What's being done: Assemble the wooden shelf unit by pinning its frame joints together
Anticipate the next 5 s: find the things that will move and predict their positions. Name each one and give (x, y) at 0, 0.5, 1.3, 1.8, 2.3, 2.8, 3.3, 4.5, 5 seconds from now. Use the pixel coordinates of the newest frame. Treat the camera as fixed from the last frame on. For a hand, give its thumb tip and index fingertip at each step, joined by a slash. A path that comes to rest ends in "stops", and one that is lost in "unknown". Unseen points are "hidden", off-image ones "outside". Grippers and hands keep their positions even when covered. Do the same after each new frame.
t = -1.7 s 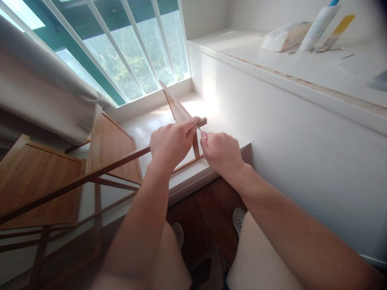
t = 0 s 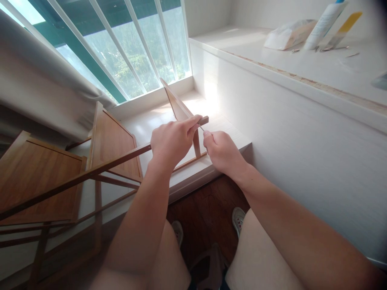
right hand: (204, 131)/(210, 151) (205, 130)/(208, 150) (208, 133)/(210, 150) (203, 134)/(205, 146) (203, 134)/(205, 145) (202, 134)/(205, 145) (203, 134)/(205, 145) (204, 132)/(208, 146) (202, 132)/(204, 150)

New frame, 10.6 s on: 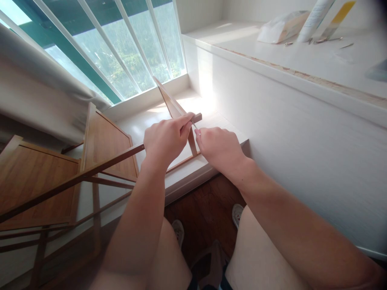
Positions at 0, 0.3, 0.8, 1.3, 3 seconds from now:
small metal hex key: (195, 126) (195, 126) (195, 126) (195, 127) (202, 156)
left hand: (189, 124)/(193, 118) (189, 124)/(193, 118) (189, 125)/(193, 118) (188, 125)/(193, 118) (194, 155)/(198, 159)
right hand: (197, 131)/(202, 142) (198, 128)/(201, 144) (198, 129)/(201, 144) (197, 131)/(204, 148) (204, 144)/(200, 174)

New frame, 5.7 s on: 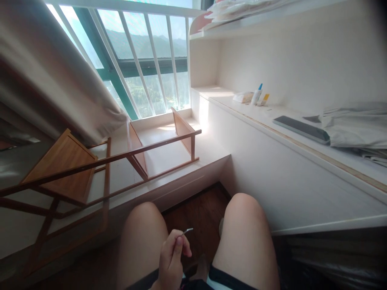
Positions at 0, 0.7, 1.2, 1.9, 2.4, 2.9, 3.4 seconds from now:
small metal hex key: (187, 231) (193, 222) (198, 238) (205, 213) (203, 148) (209, 143) (207, 148)
left hand: (179, 239)/(187, 253) (189, 227)/(192, 240) (195, 244)/(197, 255) (202, 215)/(202, 226) (198, 148)/(196, 153) (210, 143)/(204, 150) (203, 146)/(200, 152)

